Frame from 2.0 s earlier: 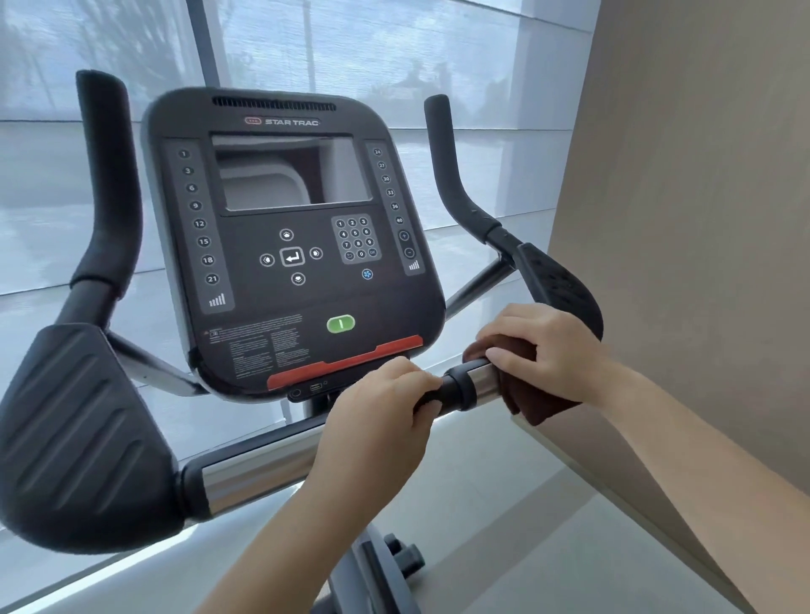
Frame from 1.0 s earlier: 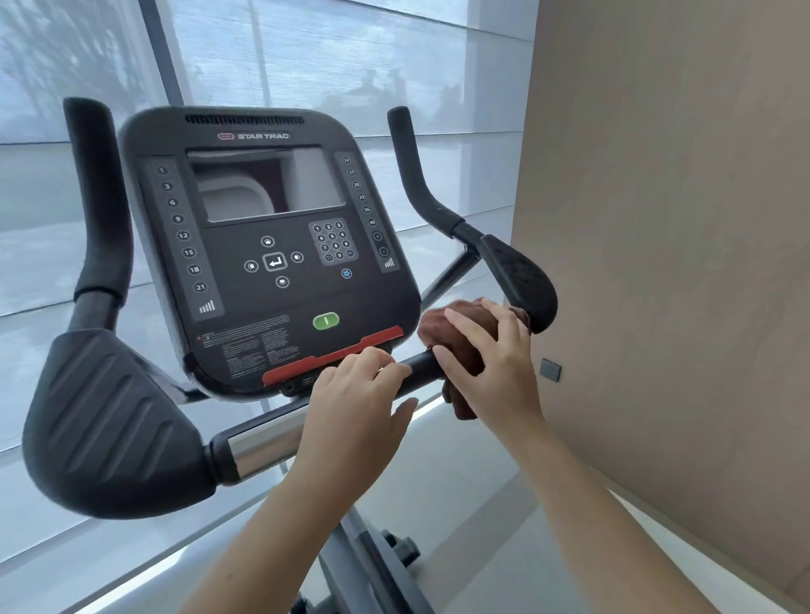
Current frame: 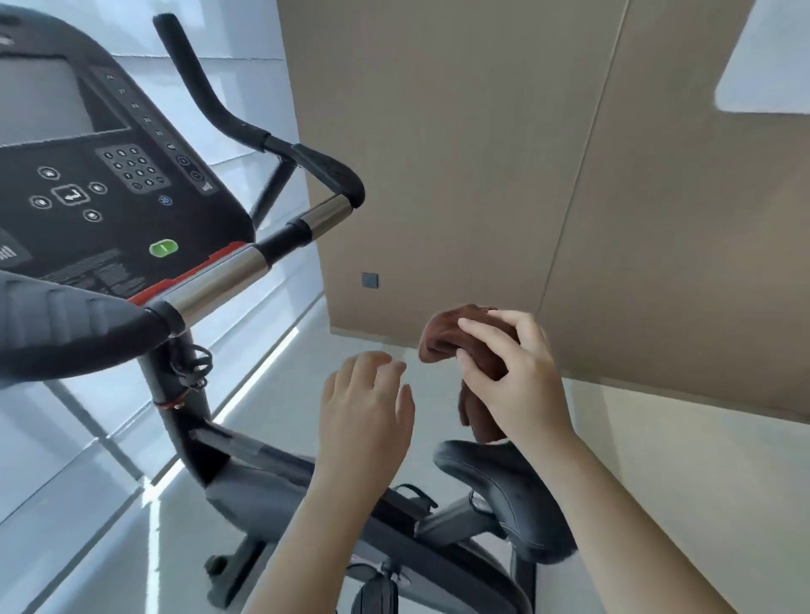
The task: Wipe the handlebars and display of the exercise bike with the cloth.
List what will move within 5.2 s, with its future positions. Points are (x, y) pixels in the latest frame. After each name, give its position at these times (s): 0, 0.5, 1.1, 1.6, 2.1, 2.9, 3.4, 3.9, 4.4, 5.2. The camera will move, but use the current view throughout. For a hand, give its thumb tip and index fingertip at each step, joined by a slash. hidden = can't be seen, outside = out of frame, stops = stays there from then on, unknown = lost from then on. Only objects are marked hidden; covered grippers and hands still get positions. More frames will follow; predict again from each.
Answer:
brown cloth: (473, 354) (715, 430) outside (716, 250) (580, 208) (459, 181) (348, 152) (345, 169) (329, 158) (330, 155)
left hand: (397, 396)/(395, 376) (619, 439)/(624, 414) (807, 383)/outside (660, 279)/(658, 264) (553, 235)/(547, 224) (455, 184)/(434, 188) (360, 188)/(332, 191) (349, 195)/(326, 203) (352, 200)/(327, 203) (348, 211)/(329, 205)
right hand: (463, 353)/(462, 324) (699, 426)/(702, 393) outside (707, 249)/(702, 233) (576, 208)/(569, 196) (457, 183)/(448, 170) (347, 150)/(333, 135) (342, 174)/(332, 168) (318, 148)/(307, 140) (320, 148)/(311, 140)

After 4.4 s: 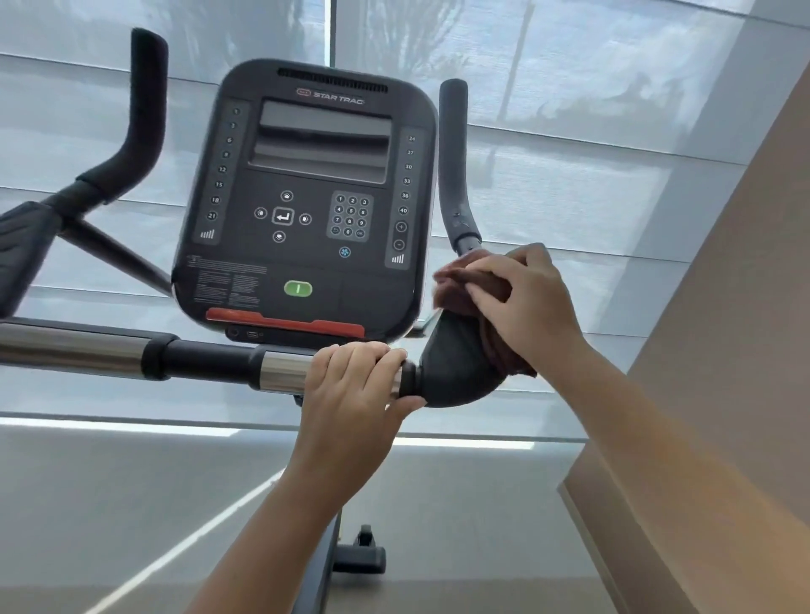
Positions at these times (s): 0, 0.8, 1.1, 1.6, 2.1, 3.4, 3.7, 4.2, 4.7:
brown cloth: (482, 304) (490, 300) (506, 344) (501, 358) (487, 322) (472, 323) (479, 376) (517, 288) (499, 250)
left hand: (417, 386)/(391, 361) (415, 396)/(392, 365) (421, 388)/(395, 364) (420, 386)/(394, 364) (421, 393)/(394, 366) (419, 395)/(392, 363) (422, 393)/(397, 361) (506, 323)/(482, 274) (515, 318)/(488, 266)
right hand: (464, 281)/(462, 262) (475, 283)/(470, 264) (487, 336)/(483, 314) (477, 348)/(465, 331) (442, 310)/(440, 294) (448, 313)/(435, 294) (449, 371)/(437, 346) (493, 275)/(490, 257) (478, 242)/(471, 227)

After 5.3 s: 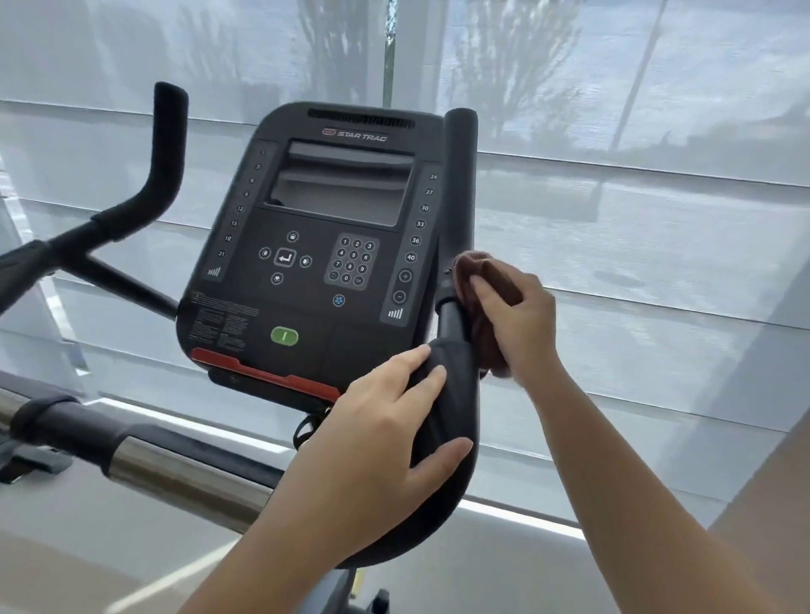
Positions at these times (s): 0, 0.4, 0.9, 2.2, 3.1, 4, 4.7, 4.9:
brown cloth: (485, 304) (470, 250) (454, 247) (487, 251) (485, 256) (460, 234) (444, 188) (443, 246)
left hand: (478, 440)/(454, 351) (475, 436)/(454, 344) (475, 432)/(452, 336) (443, 183)/(450, 135) (444, 194)/(454, 149) (402, 233)/(416, 190) (405, 254)/(407, 213) (389, 246)/(387, 209)
right hand: (472, 278)/(477, 256) (451, 239)/(448, 222) (430, 238)/(429, 226) (469, 234)/(478, 215) (471, 236)/(483, 222) (448, 233)/(442, 214) (428, 191)/(425, 180) (426, 241)/(416, 232)

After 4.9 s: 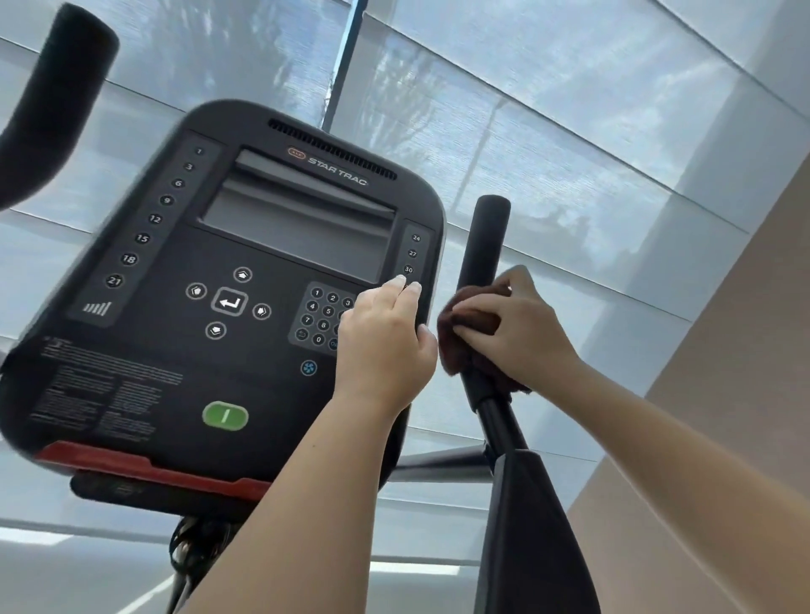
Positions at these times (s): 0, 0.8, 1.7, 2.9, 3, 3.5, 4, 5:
brown cloth: (478, 332) (513, 390) (529, 405) (589, 443) (579, 432) (544, 426) (511, 399) outside
left hand: (419, 324)/(413, 278) (438, 332)/(436, 288) (549, 372)/(543, 317) (557, 559)/(544, 488) (552, 567)/(541, 497) (560, 561)/(542, 483) (561, 560)/(540, 476) outside/(515, 603)
right hand: (455, 322)/(447, 311) (489, 383)/(485, 358) (508, 383)/(523, 367) (565, 421)/(584, 410) (554, 417)/(561, 405) (501, 426)/(509, 401) (483, 403)/(474, 385) (591, 585)/(606, 552)

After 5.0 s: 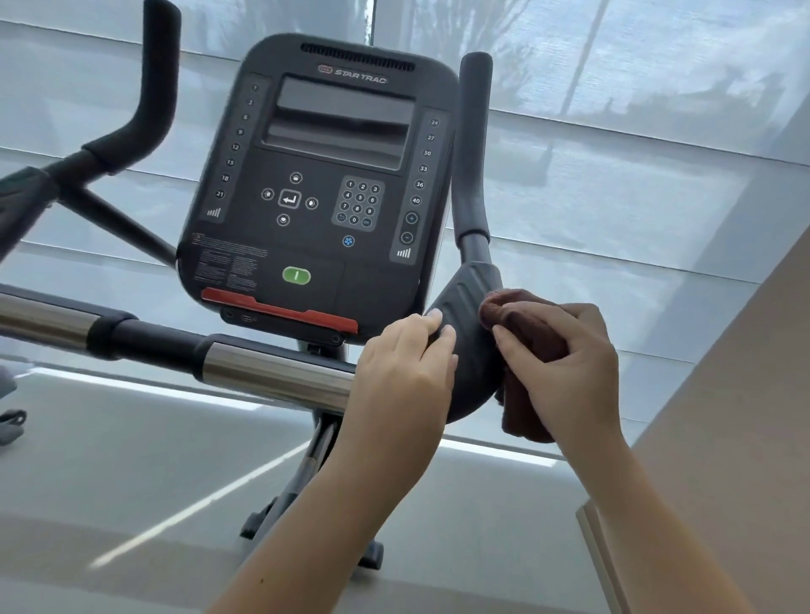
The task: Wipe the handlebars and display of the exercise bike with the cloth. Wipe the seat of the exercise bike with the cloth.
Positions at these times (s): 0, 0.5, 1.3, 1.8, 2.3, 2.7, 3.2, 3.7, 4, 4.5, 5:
brown cloth: (525, 351) (529, 417) outside hidden outside outside outside outside outside outside hidden
left hand: (435, 362)/(439, 336) (433, 458)/(430, 408) outside unknown
right hand: (495, 326)/(502, 302) (493, 401)/(497, 369) outside unknown

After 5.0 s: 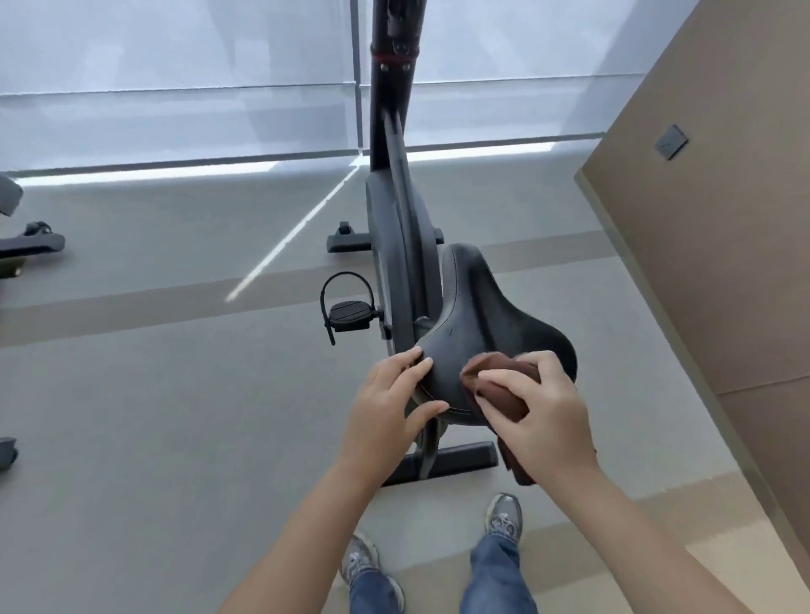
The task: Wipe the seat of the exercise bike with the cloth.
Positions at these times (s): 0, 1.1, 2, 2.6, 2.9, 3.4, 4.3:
brown cloth: (505, 396) (461, 318) (501, 291) (537, 309) (512, 273) (491, 258) (565, 334)
left hand: (439, 404)/(425, 362) (391, 408)/(379, 365) (510, 405)/(459, 308) (530, 404)/(462, 309) (529, 404)/(459, 314) (533, 401)/(464, 313) (531, 400)/(468, 310)
right hand: (476, 394)/(479, 375) (438, 303)/(441, 292) (481, 285)/(476, 268) (516, 300)/(512, 283) (491, 262)/(494, 246) (478, 237)/(475, 230) (544, 315)/(545, 305)

